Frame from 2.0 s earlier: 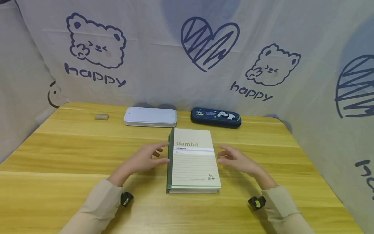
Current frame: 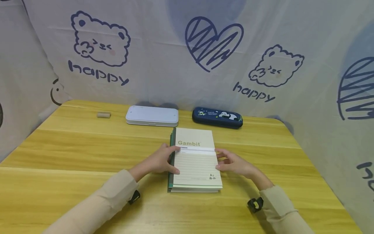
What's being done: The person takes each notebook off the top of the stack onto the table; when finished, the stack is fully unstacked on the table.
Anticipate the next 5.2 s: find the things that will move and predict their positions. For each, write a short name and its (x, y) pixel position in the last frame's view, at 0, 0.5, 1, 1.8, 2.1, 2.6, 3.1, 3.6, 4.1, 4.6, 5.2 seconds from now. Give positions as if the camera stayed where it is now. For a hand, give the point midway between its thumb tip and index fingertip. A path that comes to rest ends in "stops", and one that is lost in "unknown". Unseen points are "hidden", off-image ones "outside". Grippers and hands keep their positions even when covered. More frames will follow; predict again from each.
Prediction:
beige Gambit notebook: (196, 157) (195, 157) (189, 156) (182, 155) (180, 154) (173, 151) (158, 144) (144, 144) (144, 152) (145, 155) (146, 157)
left hand: (179, 157) (177, 156) (173, 157) (167, 155) (165, 154) (158, 151) (144, 146) (130, 147) (130, 151) (132, 153) (134, 157)

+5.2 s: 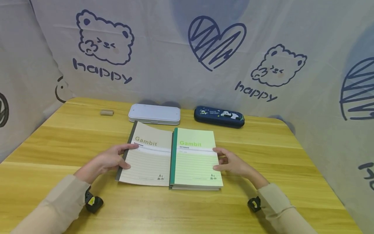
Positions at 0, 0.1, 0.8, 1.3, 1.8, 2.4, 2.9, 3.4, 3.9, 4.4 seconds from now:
left hand: (136, 155) (136, 155) (138, 159) (138, 157) (142, 151) (151, 151) (165, 148) (178, 146) (182, 150) (183, 153)

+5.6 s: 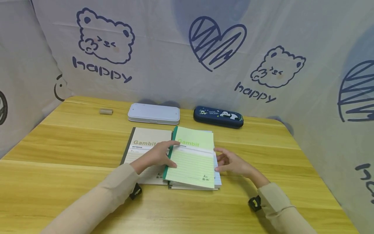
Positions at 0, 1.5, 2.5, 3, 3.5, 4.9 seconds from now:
green Gambit notebook: (191, 157) (178, 160) (178, 154) (169, 150) (156, 147) (107, 141)
left hand: (179, 152) (167, 154) (165, 150) (157, 147) (144, 147) (98, 141)

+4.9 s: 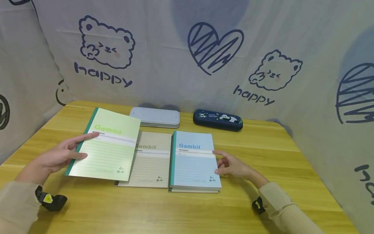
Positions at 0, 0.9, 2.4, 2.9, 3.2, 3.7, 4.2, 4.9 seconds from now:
green Gambit notebook: (107, 144) (95, 148) (99, 153) stops
left hand: (98, 144) (87, 145) (91, 153) (89, 152) (86, 149) (90, 144) (105, 142) (124, 140)

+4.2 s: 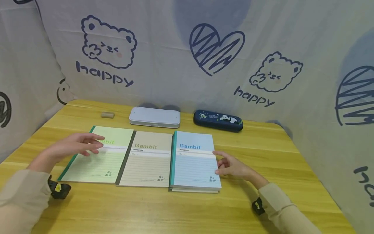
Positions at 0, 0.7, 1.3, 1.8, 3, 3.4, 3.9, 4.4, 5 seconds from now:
left hand: (106, 142) (125, 139) (143, 139) (158, 140) (179, 151) (178, 153) stops

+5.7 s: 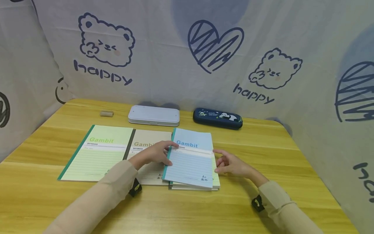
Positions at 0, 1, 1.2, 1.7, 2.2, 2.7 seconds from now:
blue Gambit notebook: (191, 157) (179, 159) (178, 158) (175, 153) (164, 149) (148, 145)
left hand: (175, 153) (167, 154) (167, 153) (163, 149) (152, 146) (135, 143)

